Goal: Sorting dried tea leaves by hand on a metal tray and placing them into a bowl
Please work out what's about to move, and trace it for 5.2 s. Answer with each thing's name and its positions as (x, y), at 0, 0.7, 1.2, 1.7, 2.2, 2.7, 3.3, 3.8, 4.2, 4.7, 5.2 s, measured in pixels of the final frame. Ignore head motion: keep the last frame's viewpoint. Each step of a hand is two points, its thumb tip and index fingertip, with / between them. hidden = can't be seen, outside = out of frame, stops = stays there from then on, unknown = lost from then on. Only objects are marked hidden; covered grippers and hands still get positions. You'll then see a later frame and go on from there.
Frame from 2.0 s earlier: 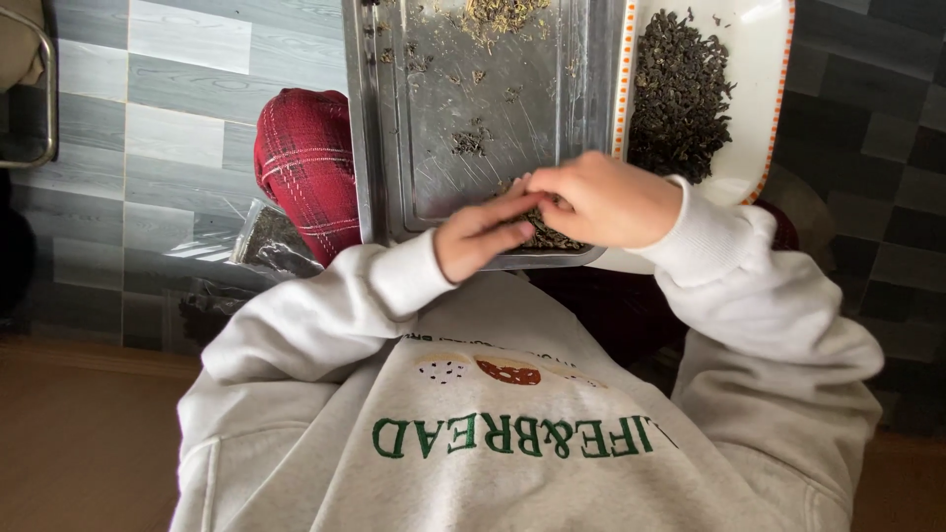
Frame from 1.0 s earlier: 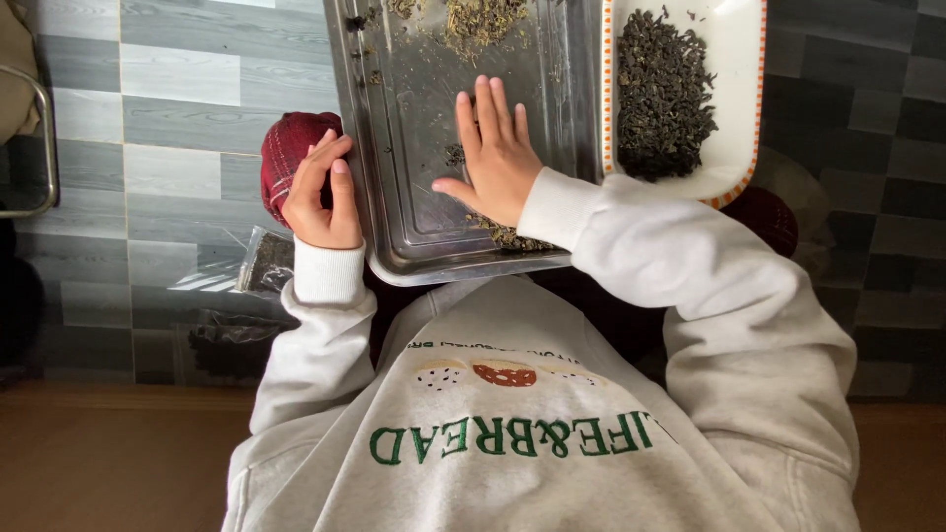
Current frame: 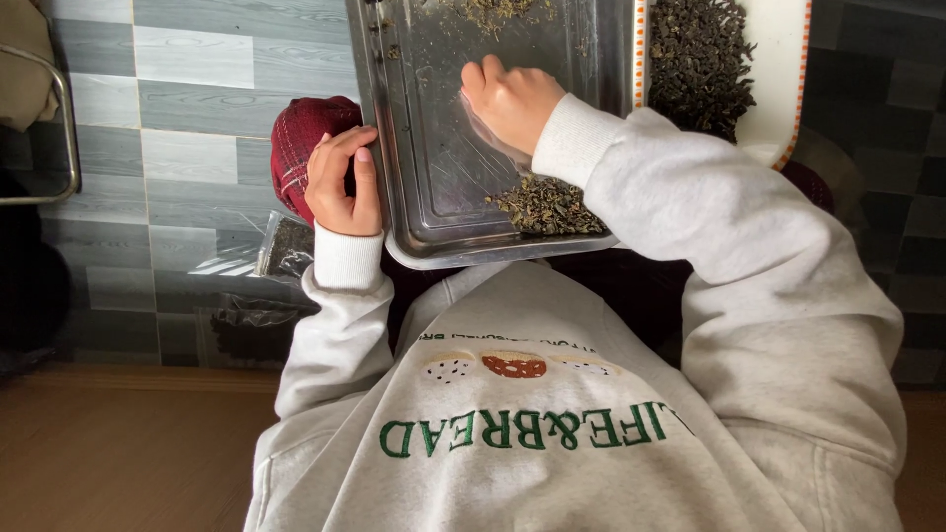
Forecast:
left hand: (359, 152)/(374, 136) (509, 150)/(511, 105) (503, 174)/(509, 128) (517, 142)/(522, 144) (519, 140)/(522, 136) (496, 126)/(512, 125) (451, 98)/(471, 107) (512, 122)/(538, 103) (510, 166)/(529, 147) (731, 3)/(719, 27) unknown
right hand: (464, 88)/(484, 91) (490, 77)/(505, 77) (493, 68)/(507, 72) (508, 55)/(509, 64) (531, 41)/(521, 51) (565, 111)/(559, 95) (538, 157)/(551, 145) (609, 121)/(627, 120) (696, 162)/(704, 156) (746, 147)/(748, 135) (662, 134)/(681, 99)

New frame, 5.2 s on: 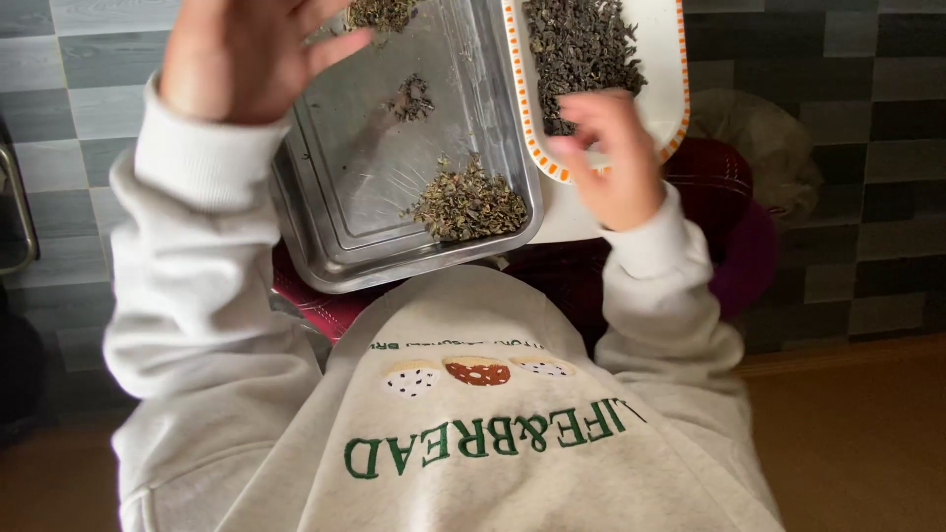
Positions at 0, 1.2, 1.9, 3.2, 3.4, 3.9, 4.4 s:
small clump of dark tea leaves: (411, 99) (440, 73) hidden hidden hidden hidden hidden
right hand: (553, 136)/(563, 101) (409, 33)/(427, 68) (618, 38)/(610, 50) (621, 71)/(609, 70) (620, 82)/(608, 74) (621, 82)/(612, 76) (624, 75)/(617, 72)

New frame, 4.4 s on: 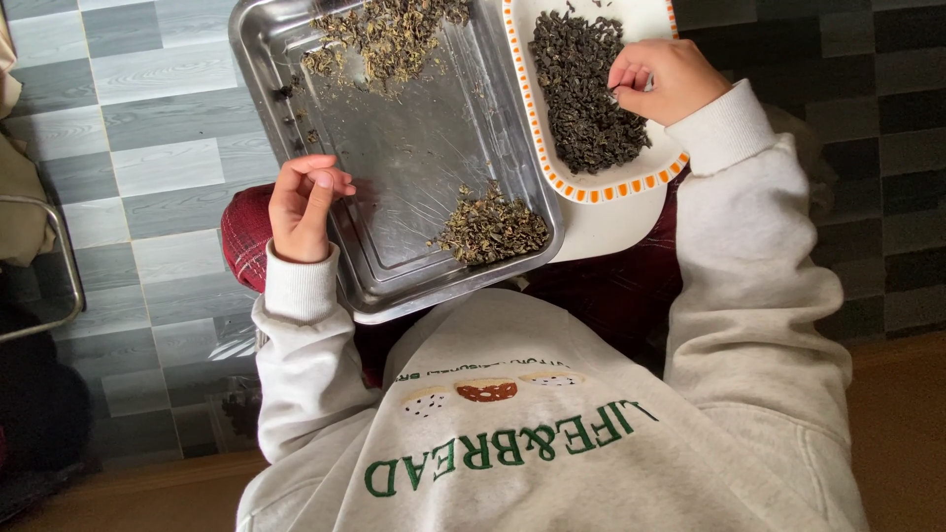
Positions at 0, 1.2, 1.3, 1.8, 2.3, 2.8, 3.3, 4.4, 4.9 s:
bunch of mixed green-brown tea leaves: hidden hidden hidden hidden hidden hidden (408, 127) (429, 159) (433, 158)
left hand: (325, 177)/(329, 163) (324, 179)/(327, 169) (324, 179)/(327, 169) (319, 179)/(324, 167) (329, 181)/(331, 170) (328, 179)/(331, 168) (329, 178)/(332, 167) (403, 171)/(403, 152) (349, 129)/(363, 108)
right hand: (620, 91)/(614, 89) (602, 99)/(604, 76) (604, 99)/(611, 73) (495, 175)/(479, 166) (375, 56)/outside (368, 7)/(388, 11) (391, 140)/(410, 139) (434, 141)/(434, 133) (419, 97)/(414, 97)

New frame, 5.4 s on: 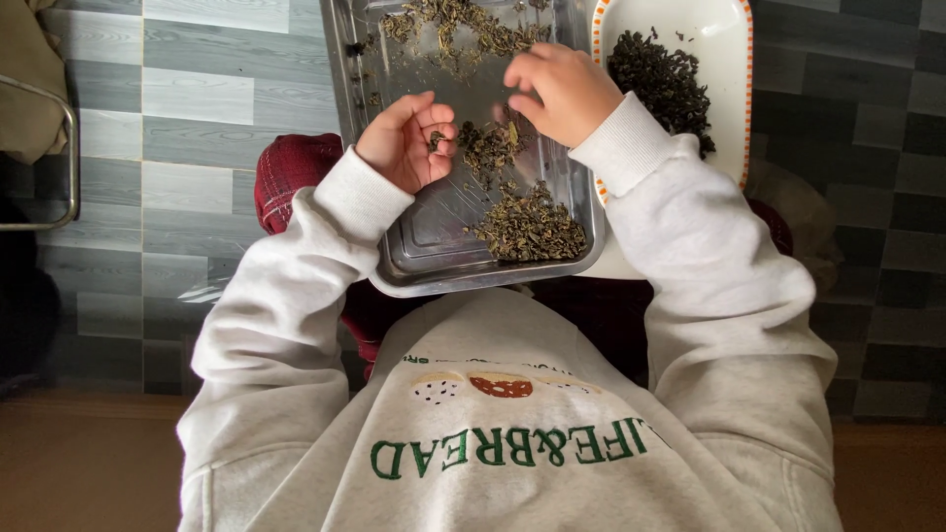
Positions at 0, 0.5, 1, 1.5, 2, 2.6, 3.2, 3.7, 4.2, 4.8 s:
left hand: (434, 95)/(450, 116) (442, 147)/(435, 140) (439, 159)/(434, 158) (413, 106)/(417, 114) (473, 130)/(471, 120) (456, 101)/(448, 104) (459, 129)/(456, 125) (456, 141)/(462, 138) (427, 103)/(427, 109) (478, 124)/(473, 116)
right hand: (509, 103)/(509, 89) (512, 106)/(515, 99) (592, 11)/(573, 26) (493, 113)/(510, 115) (516, 51)/(523, 88) (525, 138)/(527, 139) (527, 91)/(539, 122) (481, 141)/(482, 134) (505, 104)/(503, 103) (526, 76)/(516, 103)

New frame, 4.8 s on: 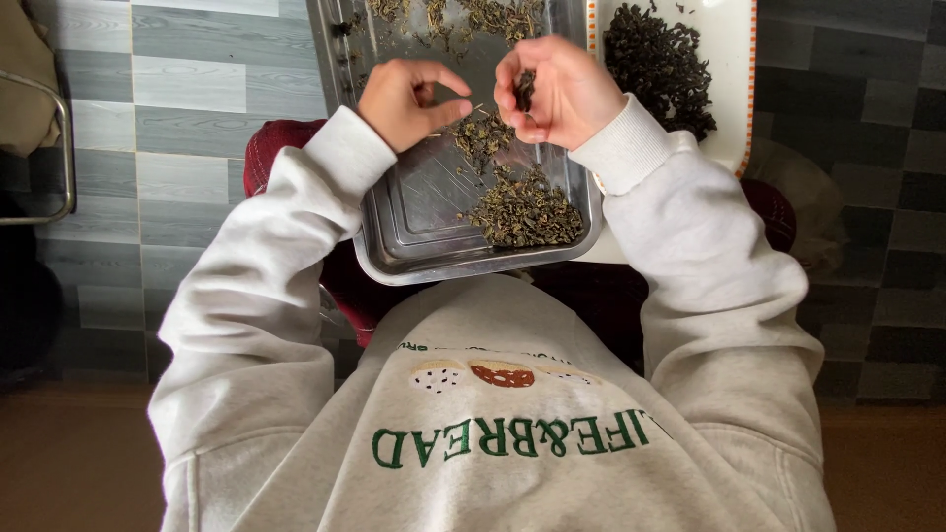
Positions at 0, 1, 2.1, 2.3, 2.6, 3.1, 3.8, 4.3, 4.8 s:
small handful of dark tea leaves: hidden hidden (454, 165) (463, 180) (458, 171) (417, 132) (415, 154) (398, 161) (417, 158)
left hand: (471, 107)/(466, 98) (451, 116)/(462, 115) (475, 110)/(502, 139) (487, 118)/(508, 167) (481, 123)/(504, 139) (417, 93)/(435, 104) (410, 116)/(432, 114) (390, 124)/(398, 126) (409, 122)/(429, 124)
right hand: (518, 54)/(508, 83) (481, 127)/(480, 128) (445, 137)/(454, 151) (436, 140)/(452, 167) (425, 157)/(430, 171) (478, 245)/(481, 230) (450, 152)/(455, 134) (539, 138)/(543, 149) (438, 165)/(431, 152)

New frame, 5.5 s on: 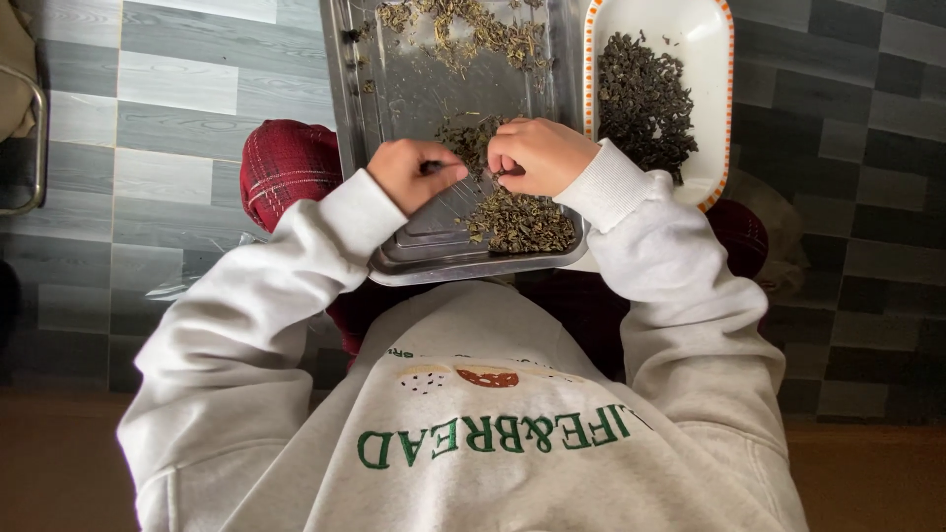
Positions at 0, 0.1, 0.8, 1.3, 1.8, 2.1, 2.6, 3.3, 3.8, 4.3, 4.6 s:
left hand: (469, 169)/(467, 168) (473, 176)/(479, 165) (474, 130)/(473, 137) (450, 107)/(436, 138) (453, 171)/(450, 161) (458, 163)/(457, 158) (440, 148)/(444, 170) (430, 176)/(409, 180) (417, 189)/(414, 186) (425, 160)/(414, 158) (430, 157)/(422, 159)
right hand: (504, 180)/(505, 172) (509, 181)/(510, 172) (495, 177)/(502, 167) (470, 143)/(483, 136) (476, 173)/(482, 168) (484, 169)/(486, 164) (422, 182)/(432, 168) (468, 190)/(479, 186) (475, 183)/(491, 186) (489, 177)/(492, 178) (495, 163)/(502, 175)

